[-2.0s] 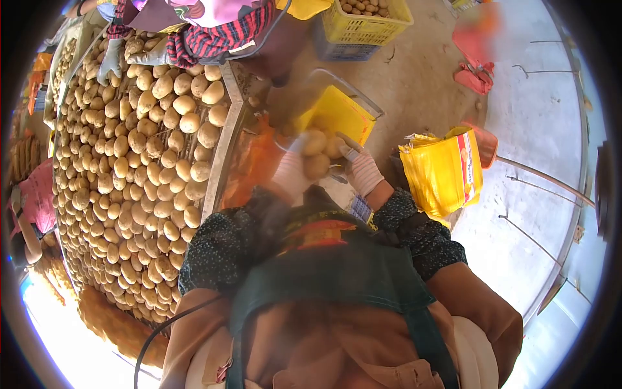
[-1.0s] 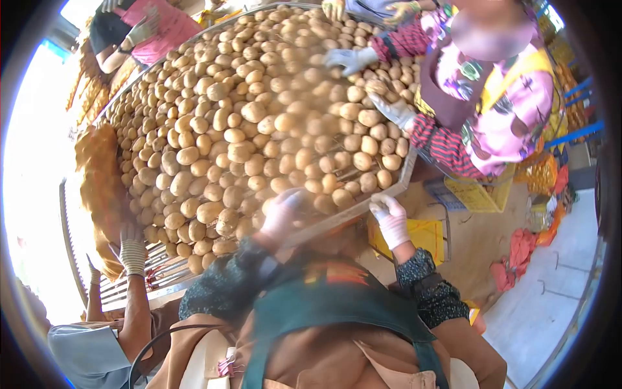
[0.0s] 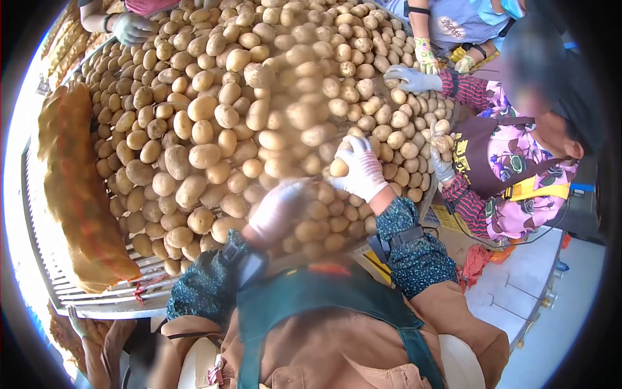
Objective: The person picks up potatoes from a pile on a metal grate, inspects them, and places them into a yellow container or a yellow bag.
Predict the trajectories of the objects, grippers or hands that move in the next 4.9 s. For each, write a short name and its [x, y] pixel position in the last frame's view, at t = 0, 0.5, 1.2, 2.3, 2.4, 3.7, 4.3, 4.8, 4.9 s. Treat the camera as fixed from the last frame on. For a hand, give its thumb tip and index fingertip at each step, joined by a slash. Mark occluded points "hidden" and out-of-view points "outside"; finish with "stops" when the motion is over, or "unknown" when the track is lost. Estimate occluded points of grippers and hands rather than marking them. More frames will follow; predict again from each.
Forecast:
rounded tan potato: hidden hidden [292, 216] [303, 224] [302, 225] [293, 212] [289, 222] [297, 241] [300, 244]
yellowish oval potato: [339, 168] [349, 204] [314, 196] [321, 201] [321, 201] [320, 209] [319, 216] [327, 235] [330, 237]
oval tan potato: hidden hidden hidden hidden hidden [301, 184] [298, 190] [305, 207] [309, 211]
pale oblong potato: hidden hidden hidden hidden hidden [359, 131] [370, 158] [365, 213] [362, 222]
left hand: [301, 184]/[311, 183] [310, 170]/[335, 180] [292, 186]/[315, 184] [303, 193]/[325, 193] [303, 193]/[324, 193] [287, 181]/[314, 178] [280, 193]/[309, 185] [288, 211]/[320, 201] [291, 215]/[323, 206]
right hand: [331, 176]/[340, 157] [343, 211]/[333, 191] [338, 126]/[335, 108] [351, 136]/[347, 120] [350, 134]/[346, 119] [353, 131]/[358, 121] [386, 151]/[359, 151] [383, 206]/[360, 192] [379, 218]/[363, 200]

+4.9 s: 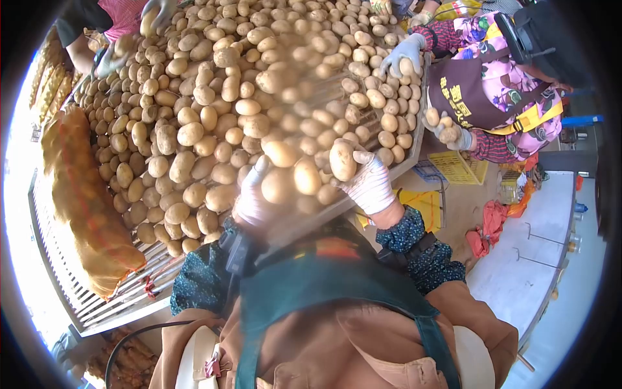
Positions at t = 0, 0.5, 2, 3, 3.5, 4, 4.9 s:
rounded tan potato: [277, 187] [358, 218] hidden hidden hidden hidden hidden
yellowish oval potato: [307, 176] [385, 210] hidden hidden hidden hidden hidden
oval tan potato: [280, 152] [366, 186] hidden hidden hidden hidden hidden
pale oblong potato: [342, 160] [405, 197] hidden hidden hidden hidden hidden
smooth tan potato: hidden hidden hidden [240, 133] [247, 173] hidden hidden
round pale potato: hidden hidden hidden hidden [269, 87] [250, 126] [255, 135]
left hand: [260, 156]/[294, 147] [356, 191]/[375, 186] [287, 166]/[290, 161] [239, 137]/[242, 117] [235, 148]/[244, 148] [247, 128]/[254, 110] [252, 135]/[263, 121]
right hand: [358, 152]/[339, 138] [415, 201]/[404, 182] [359, 159]/[367, 138] [320, 121]/[319, 96] [276, 80]/[266, 84] [257, 127]/[253, 109] [256, 122]/[252, 116]

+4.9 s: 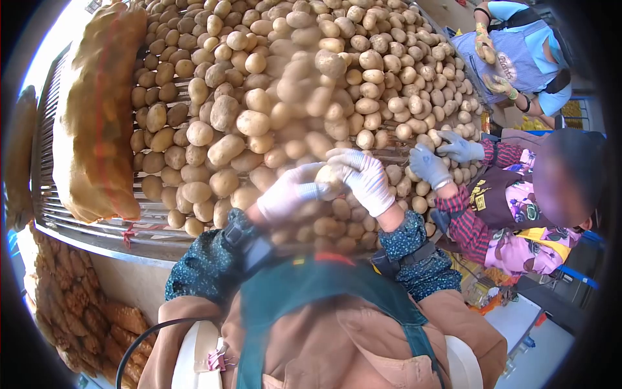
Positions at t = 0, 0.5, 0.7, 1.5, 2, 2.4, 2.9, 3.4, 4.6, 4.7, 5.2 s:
smooth tan potato: hidden [303, 203] [294, 201] [283, 203] [287, 219] [287, 242] [283, 229] [290, 192] [287, 185] stops
round pale potato: [328, 180] [324, 179] [309, 174] [295, 171] [304, 188] [304, 211] [296, 195] [303, 162] stops
rough blemished potato: [336, 128] [336, 124] [339, 133] [338, 163] [340, 195] [344, 219] [334, 207] [339, 173] [330, 173] stops
left hand: [333, 189]/[342, 170] [309, 170]/[330, 179] [289, 159]/[322, 169] [267, 157]/[312, 161] [276, 172]/[318, 180] [280, 191]/[339, 203] [264, 179]/[324, 180] [271, 144]/[324, 150] [274, 140]/[326, 148] [275, 143]/[326, 151] [274, 145]/[320, 152]
right hand: [334, 165]/[332, 155] [326, 135]/[346, 114] [341, 136]/[347, 124] [359, 160]/[343, 147] [322, 212]/[349, 168] [329, 216]/[348, 193] [356, 181]/[348, 175] [329, 177]/[342, 149] [336, 162]/[322, 153] [334, 167]/[321, 157] [354, 140]/[343, 144]

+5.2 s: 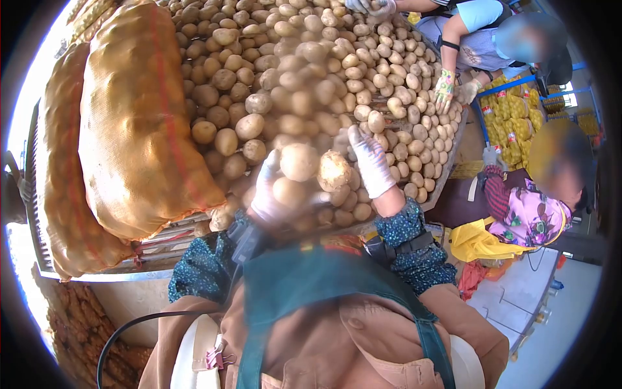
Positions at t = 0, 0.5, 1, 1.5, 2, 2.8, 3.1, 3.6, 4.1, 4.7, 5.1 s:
smooth tan potato: [289, 191] [291, 189] [292, 189] [297, 195] [297, 194] [302, 196] [300, 193] [297, 201] hidden hidden hidden
round pale potato: [299, 161] [301, 160] [301, 157] [307, 163] [305, 163] [309, 166] [308, 163] [312, 171] [326, 183] stops
rough blemished potato: [333, 171] [335, 169] [336, 166] [342, 174] [339, 174] [338, 187] [339, 184] [355, 185] [348, 189] [347, 200] [343, 193]
left hand: [268, 149]/[316, 149] [273, 146]/[318, 147] [271, 147]/[317, 145] [280, 150]/[322, 151] [274, 153]/[317, 151] [281, 153]/[331, 152] [279, 154]/[322, 152] [289, 168]/[323, 165] [339, 205]/[325, 165] [344, 211]/[325, 166] [336, 209]/[334, 168]
right hand: [349, 131]/[338, 138] [343, 145]/[339, 139] [336, 180]/[335, 153] [339, 207]/[334, 193] [328, 194]/[335, 151] [346, 177]/[345, 160] [331, 205]/[336, 156] [334, 205]/[355, 162] [336, 188]/[345, 168] [356, 176]/[354, 172] [351, 178]/[350, 169]

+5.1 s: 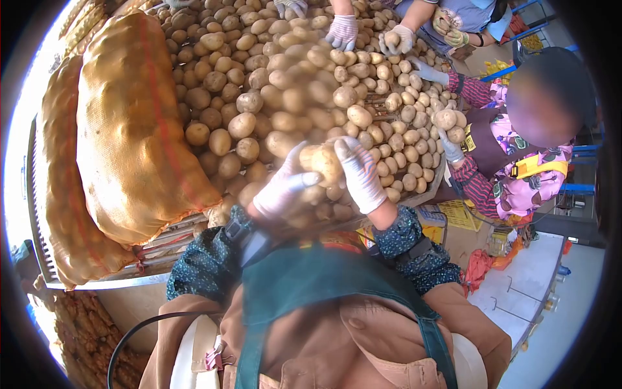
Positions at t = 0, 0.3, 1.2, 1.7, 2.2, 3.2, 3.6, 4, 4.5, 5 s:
smooth tan potato: hidden hidden hidden hidden hidden [325, 187] [368, 214] [412, 249] hidden hidden
round pale potato: [310, 158] [310, 156] [306, 141] [304, 136] hidden hidden hidden hidden hidden hidden
rough blemished potato: [328, 165] [326, 165] [324, 152] [318, 142] [316, 138] [330, 157] [371, 188] [416, 231] hidden hidden
left hand: [318, 176]/[318, 144] [328, 180]/[307, 140] [327, 160]/[300, 127] [317, 142]/[304, 129] [313, 136]/[324, 125] [311, 148]/[341, 156] [360, 172]/[379, 178] [417, 221]/[419, 230] [445, 242]/[437, 246] [382, 216]/[377, 208]
right hand: [334, 149]/[333, 143] [320, 156]/[321, 146] [330, 134]/[327, 126] [324, 122]/[323, 112] [313, 117]/[311, 117] [336, 125]/[331, 118] [394, 174]/[385, 164] [416, 244]/[416, 240] [440, 274]/[433, 270] [418, 242]/[411, 242]

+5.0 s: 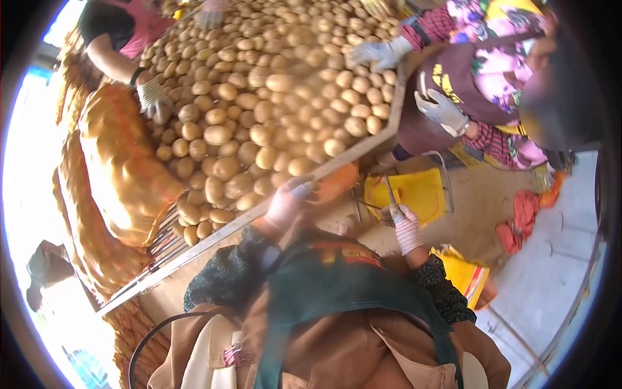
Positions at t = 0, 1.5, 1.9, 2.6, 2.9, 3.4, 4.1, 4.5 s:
long pale potato: hidden [208, 144] [195, 182] [188, 202] [172, 205] [199, 203] [186, 208] [204, 211]
plump tan potato: hidden hidden [243, 124] [187, 173] [171, 176] [195, 170] [182, 176] [202, 176]
large oval potato: hidden hidden hidden hidden hidden hidden [248, 107] [244, 168]
small tan potato: hidden hidden hidden hidden [270, 129] [269, 130] [267, 132] [266, 204]
left hand: [310, 184]/[312, 177] [214, 146]/[219, 139] [185, 157]/[201, 151] [172, 172]/[198, 172] [158, 172]/[183, 173] [179, 171]/[206, 171] [165, 176]/[195, 171] [182, 176]/[220, 171]
right hand: [390, 206]/[384, 207] [257, 116]/[255, 104] [239, 137]/[243, 117] [253, 119]/[250, 101] [255, 114]/[254, 105] [255, 129]/[263, 110] [251, 105]/[255, 107] [253, 178]/[251, 161]

